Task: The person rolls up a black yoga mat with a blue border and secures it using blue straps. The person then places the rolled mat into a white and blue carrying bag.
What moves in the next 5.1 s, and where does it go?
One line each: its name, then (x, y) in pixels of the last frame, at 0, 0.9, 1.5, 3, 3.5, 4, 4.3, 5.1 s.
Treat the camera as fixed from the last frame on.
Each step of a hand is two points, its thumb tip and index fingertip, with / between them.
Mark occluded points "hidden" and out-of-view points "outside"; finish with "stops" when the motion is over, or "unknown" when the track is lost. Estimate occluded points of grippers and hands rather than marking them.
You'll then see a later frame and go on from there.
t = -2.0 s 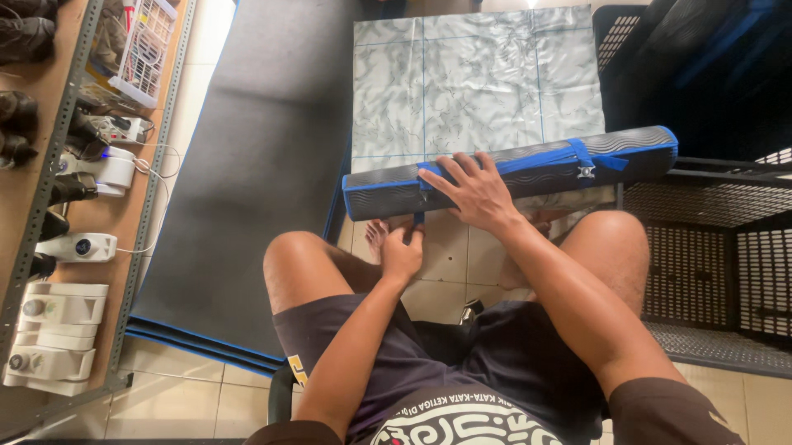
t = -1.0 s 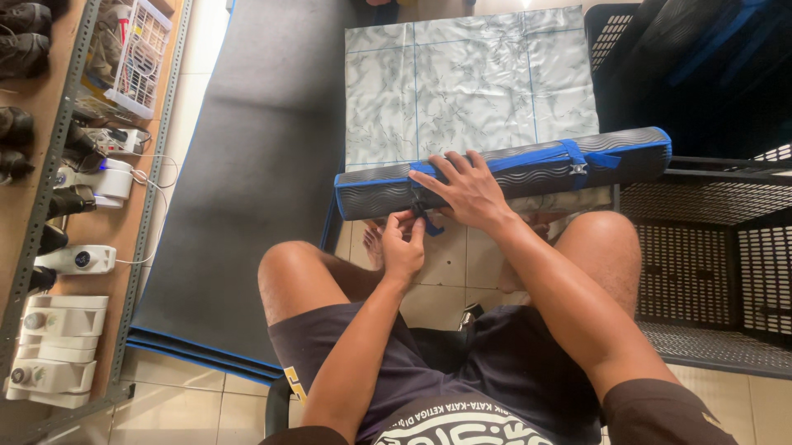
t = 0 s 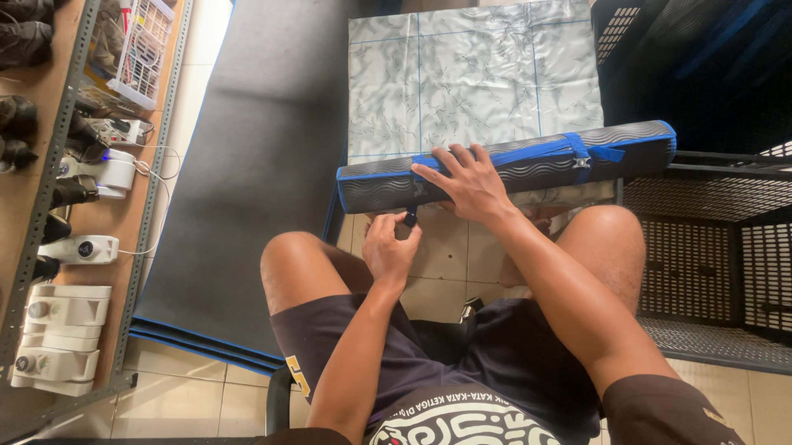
left hand: (414, 226)/(405, 217) (415, 233)/(409, 225) (421, 232)/(413, 224) (430, 204)/(410, 198) (431, 206)/(413, 166) (428, 203)/(414, 169) (429, 203)/(415, 172) (421, 197)/(413, 171)

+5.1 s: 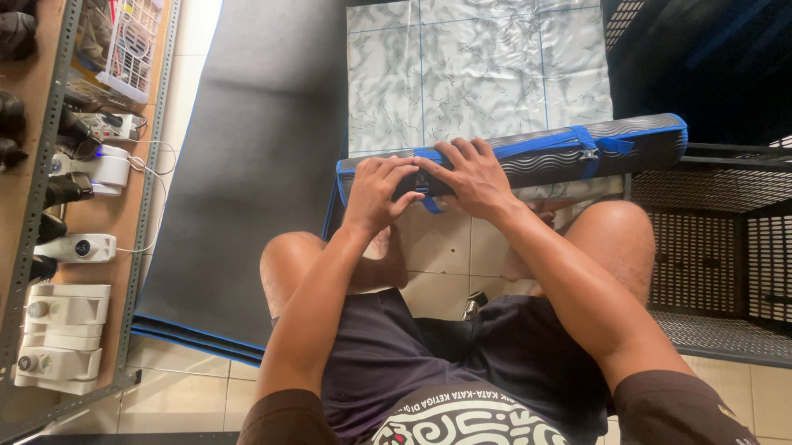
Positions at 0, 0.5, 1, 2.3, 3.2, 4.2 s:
left hand: (425, 195)/(417, 167) (425, 196)/(422, 158) (398, 202)/(415, 149) (425, 205)/(452, 115) (413, 205)/(439, 121) (407, 213)/(420, 152)
right hand: (446, 199)/(417, 159) (445, 200)/(423, 157) (443, 197)/(434, 155) (432, 219)/(418, 224) (452, 199)/(426, 221) (427, 241)/(424, 262)

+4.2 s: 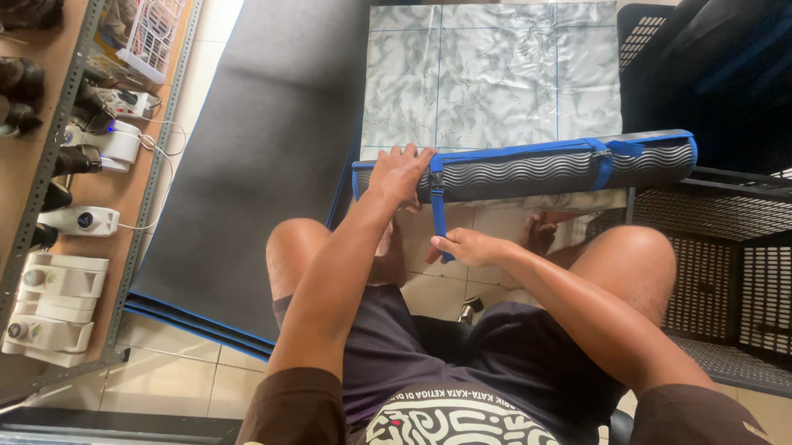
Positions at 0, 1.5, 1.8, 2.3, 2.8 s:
rolled black yoga mat with blue border and straps: (523, 169) (522, 166) (521, 165) (515, 162) (498, 175)
left hand: (413, 210)/(430, 151) (419, 206)/(427, 149) (423, 201)/(406, 149) (403, 176)/(379, 134) (349, 143)/(348, 154)
right hand: (431, 239)/(425, 259) (446, 198)/(448, 207) (550, 139)/(562, 126) (644, 129)/(667, 120) (643, 153)/(652, 160)

